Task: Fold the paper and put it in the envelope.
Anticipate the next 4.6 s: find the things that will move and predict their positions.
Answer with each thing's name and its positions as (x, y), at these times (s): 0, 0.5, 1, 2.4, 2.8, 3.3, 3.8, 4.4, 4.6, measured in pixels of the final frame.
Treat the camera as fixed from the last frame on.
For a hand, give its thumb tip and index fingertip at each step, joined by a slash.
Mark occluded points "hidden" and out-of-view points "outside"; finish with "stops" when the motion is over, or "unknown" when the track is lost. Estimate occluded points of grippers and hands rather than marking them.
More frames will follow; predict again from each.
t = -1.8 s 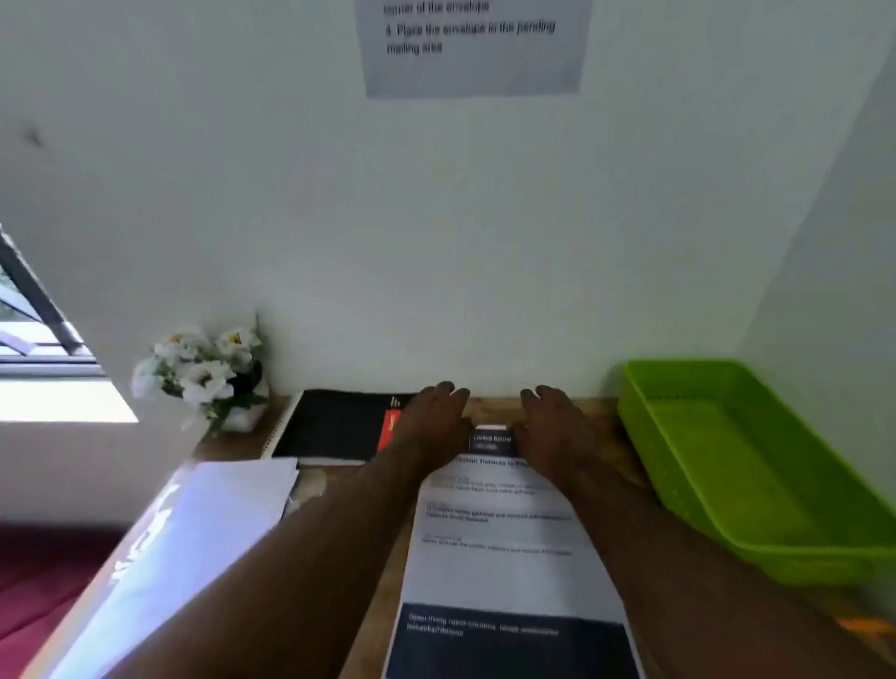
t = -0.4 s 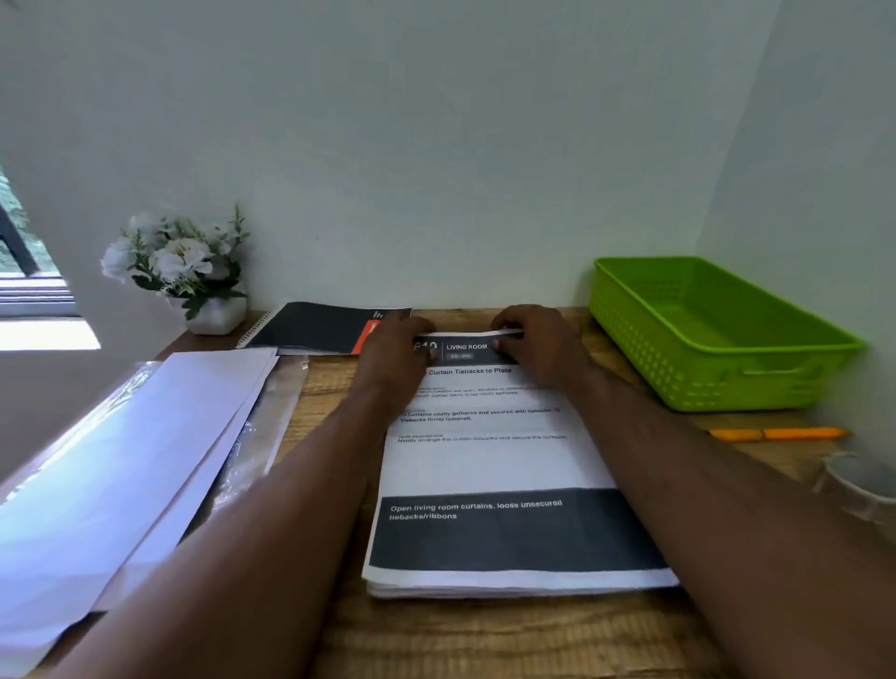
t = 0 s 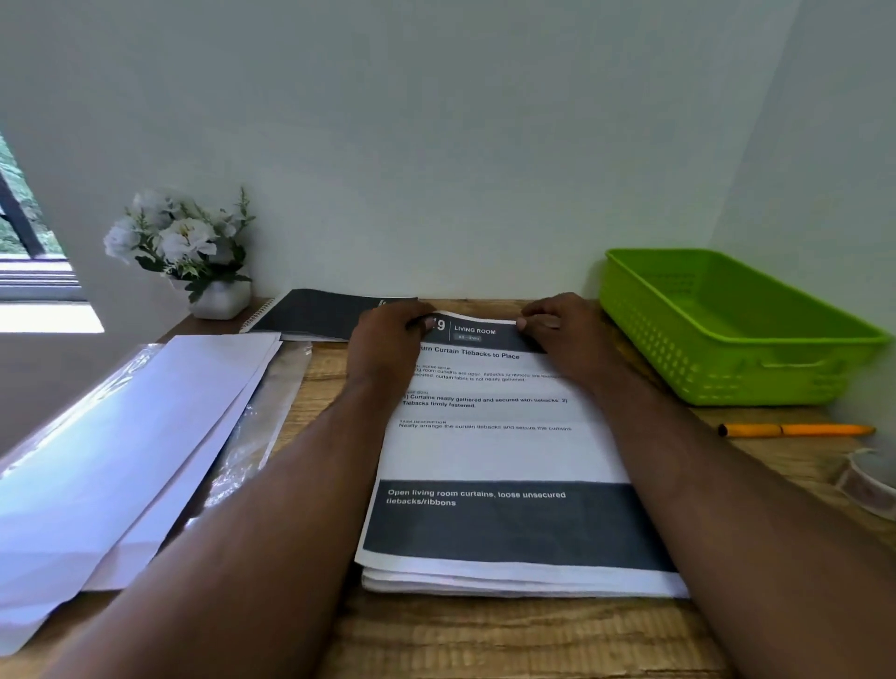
printed paper sheet: (501, 441) (497, 422) (498, 445) (508, 447) (495, 453) (479, 445) (488, 443) (486, 445) (481, 393)
left hand: (430, 318)/(431, 306) (416, 278)/(430, 251) (456, 345)/(464, 352) (462, 365)/(475, 359) (469, 367)/(473, 370) (385, 372)/(398, 376) (447, 366)/(424, 359) (459, 366)/(450, 350) (451, 327)/(452, 319)
right hand: (515, 322)/(520, 314) (517, 308)/(520, 296) (505, 375)/(514, 357) (570, 364)/(570, 359) (491, 369)/(500, 385) (489, 368)/(497, 382) (482, 377)/(488, 373) (477, 372)/(485, 358) (492, 331)/(494, 320)

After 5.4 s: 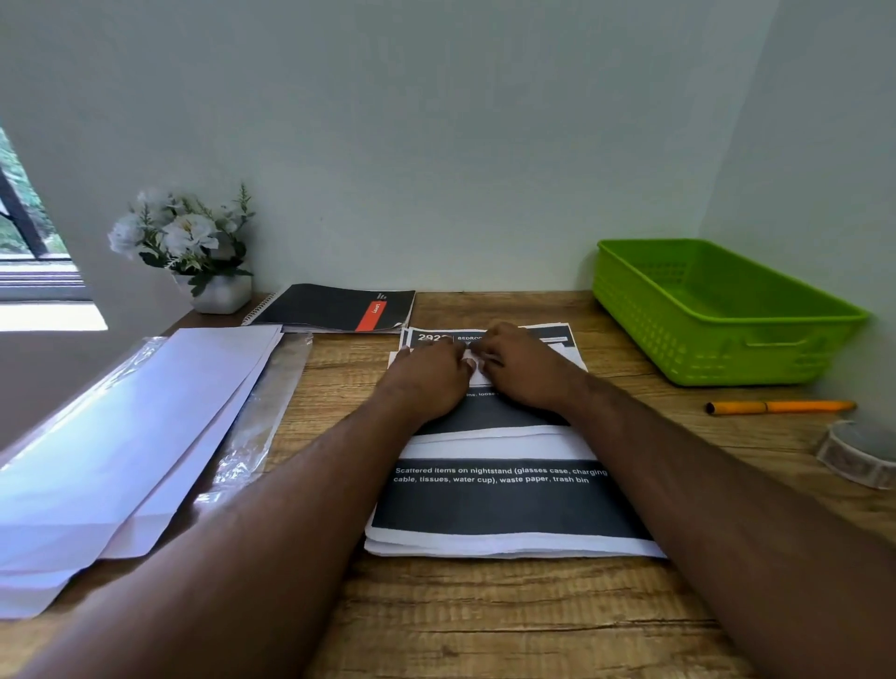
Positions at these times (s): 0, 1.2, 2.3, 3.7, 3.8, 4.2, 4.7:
printed paper sheet: (483, 399) (486, 398) (483, 398) (483, 380) (483, 382) (479, 381) (503, 378)
left hand: (467, 356)/(463, 348) (474, 357)/(486, 339) (451, 361)/(435, 351) (466, 365)/(470, 368) (465, 362)/(470, 364) (451, 365)/(473, 359) (452, 365)/(485, 355)
right hand: (480, 361)/(475, 368) (482, 358)/(480, 355) (481, 384)/(478, 342) (497, 368)/(486, 365) (493, 366)/(482, 362) (488, 357)/(478, 363) (561, 337)/(559, 350)

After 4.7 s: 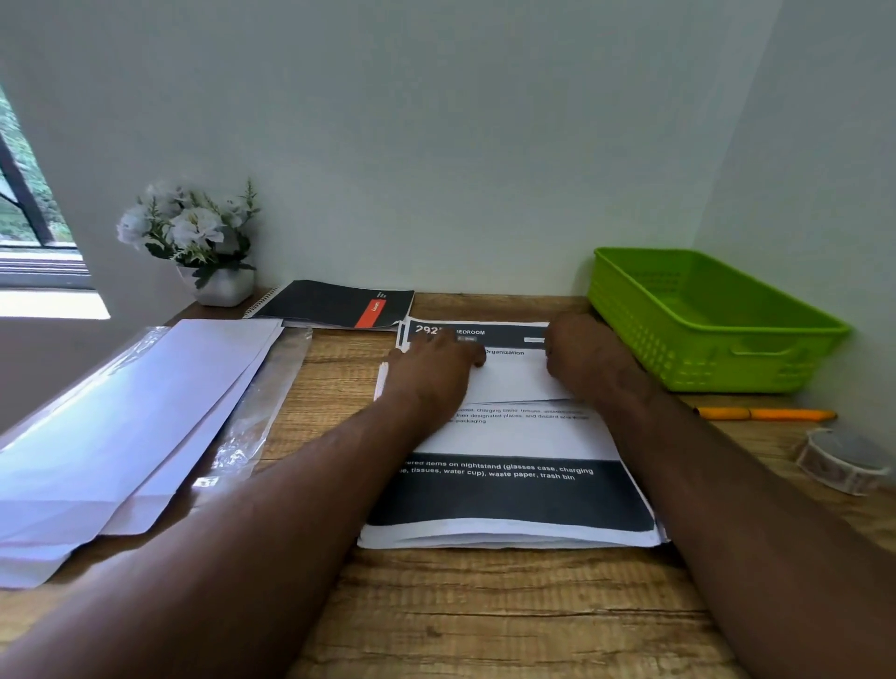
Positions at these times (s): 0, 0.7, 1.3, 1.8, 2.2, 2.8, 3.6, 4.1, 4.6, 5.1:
printed paper sheet: (497, 377) (482, 377) (438, 384) (444, 380) (452, 378) (463, 381) (462, 382) (466, 380) (454, 381) (435, 385)
left hand: (448, 363)/(480, 354) (432, 368)/(438, 363) (399, 373)/(402, 358) (392, 368)/(391, 354) (428, 372)/(402, 352) (460, 369)/(456, 351) (454, 376)/(456, 339) (455, 374)/(454, 344) (438, 382)/(393, 344) (313, 336)/(308, 316)
right hand: (555, 339)/(552, 351) (511, 362)/(500, 371) (451, 371)/(460, 348) (467, 390)/(491, 347) (475, 383)/(485, 346) (479, 391)/(475, 390) (458, 345)/(456, 329) (476, 366)/(504, 337) (478, 366)/(505, 339) (433, 346)/(442, 305)

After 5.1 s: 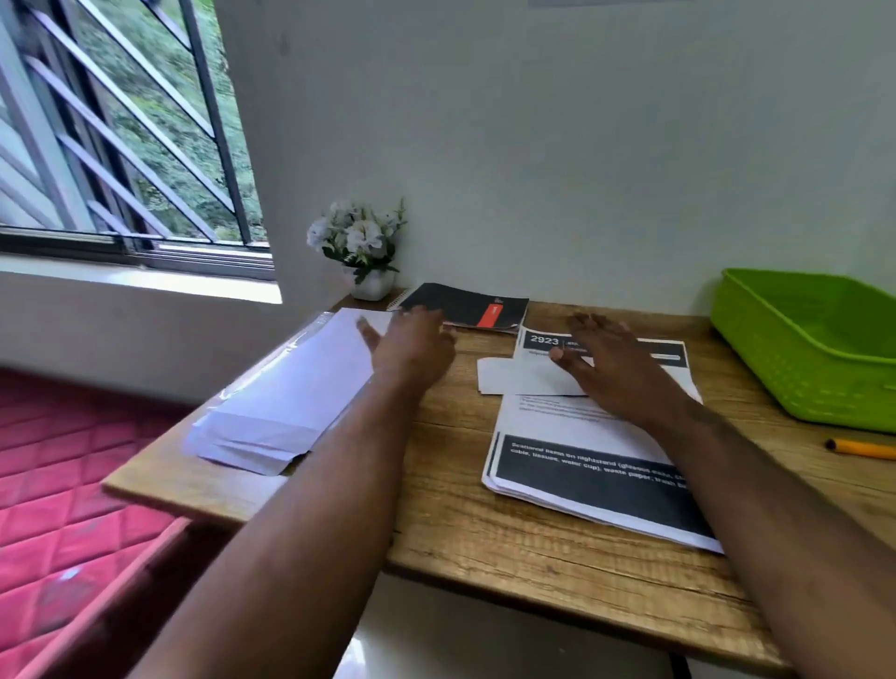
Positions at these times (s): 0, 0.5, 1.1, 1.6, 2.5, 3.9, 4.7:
printed paper sheet: (560, 378) (573, 377) (544, 375) (544, 375) (544, 375) (544, 375) (606, 324)
white envelope: (301, 381) (290, 393) (550, 217) (522, 331) (500, 312) (499, 298) (468, 301)
left hand: (451, 329)/(446, 312) (406, 362)/(362, 352) (508, 143)/(500, 173) (494, 302)/(496, 300) (458, 257)/(518, 274) (471, 254)/(512, 267) (419, 254)/(454, 270)
right hand: (556, 347)/(564, 312) (501, 402)/(495, 371) (576, 298)/(569, 273) (558, 366)/(553, 315) (556, 340)/(561, 321) (522, 384)/(520, 337) (624, 318)/(631, 311)

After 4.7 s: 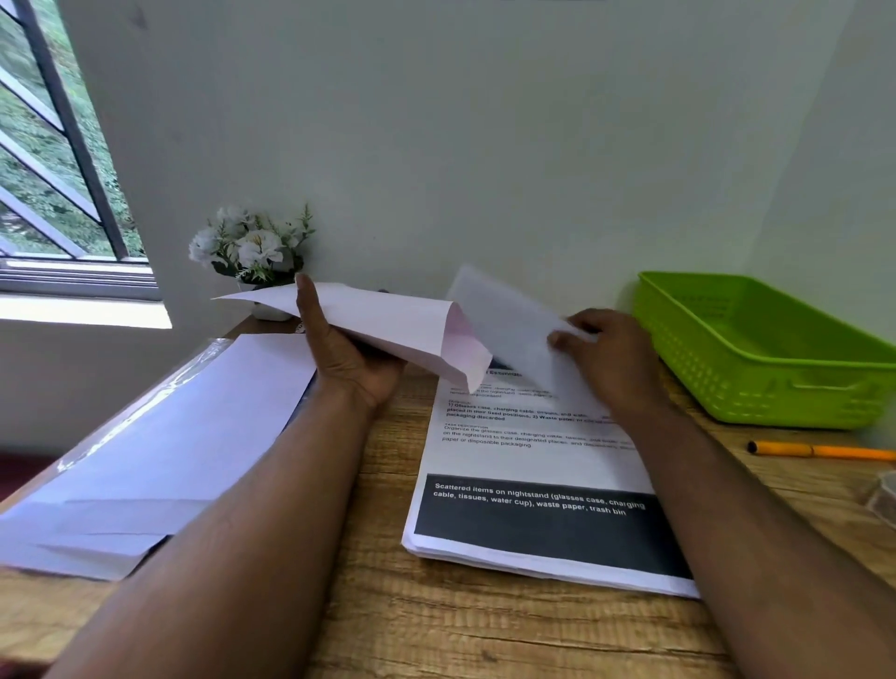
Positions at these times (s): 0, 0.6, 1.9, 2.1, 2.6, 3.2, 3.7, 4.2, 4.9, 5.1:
printed paper sheet: (532, 340) (546, 363) hidden hidden hidden hidden hidden hidden hidden hidden
white envelope: (381, 322) (353, 317) (422, 328) (450, 320) (472, 395) (476, 373) stops
left hand: (317, 270)/(364, 286) (284, 272)/(329, 280) (367, 274)/(451, 287) (400, 268)/(478, 290) (449, 322)/(417, 307) (480, 449)/(476, 429) (477, 447)/(477, 436) (487, 436)/(497, 434) (503, 452)/(497, 436) (499, 443)/(496, 431)
right hand: (550, 330)/(557, 322) (559, 372)/(529, 358) (478, 375)/(486, 306) (506, 352)/(496, 309) (503, 496)/(464, 399) (487, 444)/(498, 409) (523, 442)/(534, 415) (525, 447)/(520, 433) (546, 448)/(536, 425) (545, 440)/(534, 426)

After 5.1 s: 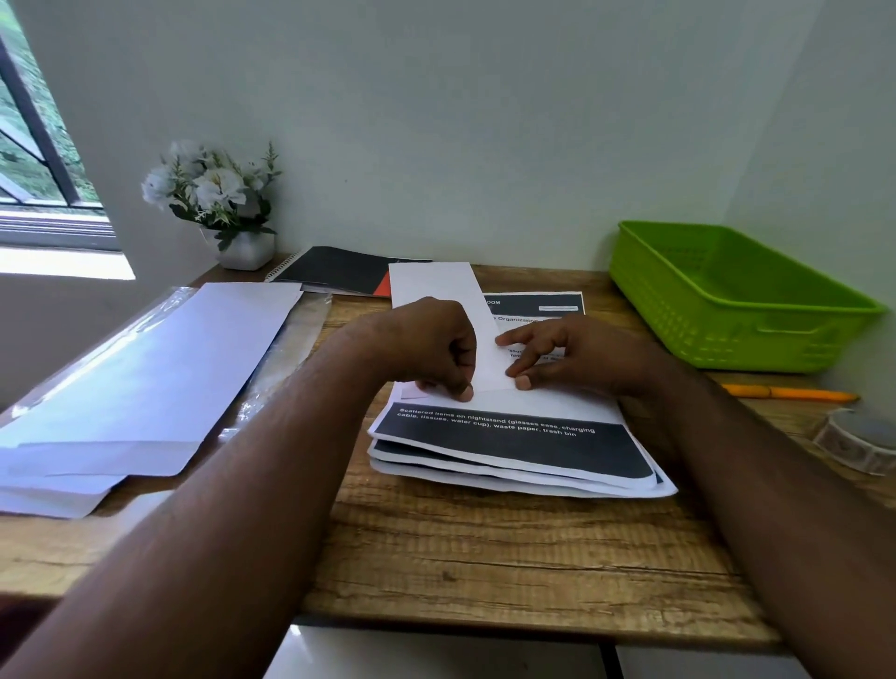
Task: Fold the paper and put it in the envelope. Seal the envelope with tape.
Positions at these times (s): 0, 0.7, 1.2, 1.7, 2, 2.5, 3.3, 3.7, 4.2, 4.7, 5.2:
white envelope: (448, 322) (447, 302) (479, 253) (495, 355) stops
roll of tape: (855, 440) (855, 440) (855, 440) (855, 440) (855, 440) (855, 440) outside outside (644, 280) (496, 269) (495, 273)
left hand: (470, 388)/(467, 376) (487, 335)/(494, 331) (327, 176)/(334, 210) (402, 320)/(398, 279) (491, 345)/(478, 315) (502, 363)/(485, 322) (596, 370)/(609, 320) (823, 517)/(784, 437) (591, 315)/(559, 241) (482, 311)/(477, 225) (503, 315)/(487, 224)
right hand: (515, 385)/(505, 372) (506, 328)/(503, 336) (596, 242)/(649, 208) (561, 326)/(552, 308) (507, 355)/(510, 314) (505, 363)/(506, 322) (678, 365)/(682, 354) (843, 454)/(844, 400) (576, 331)/(600, 246) (505, 311)/(506, 258) (502, 305)/(508, 260)

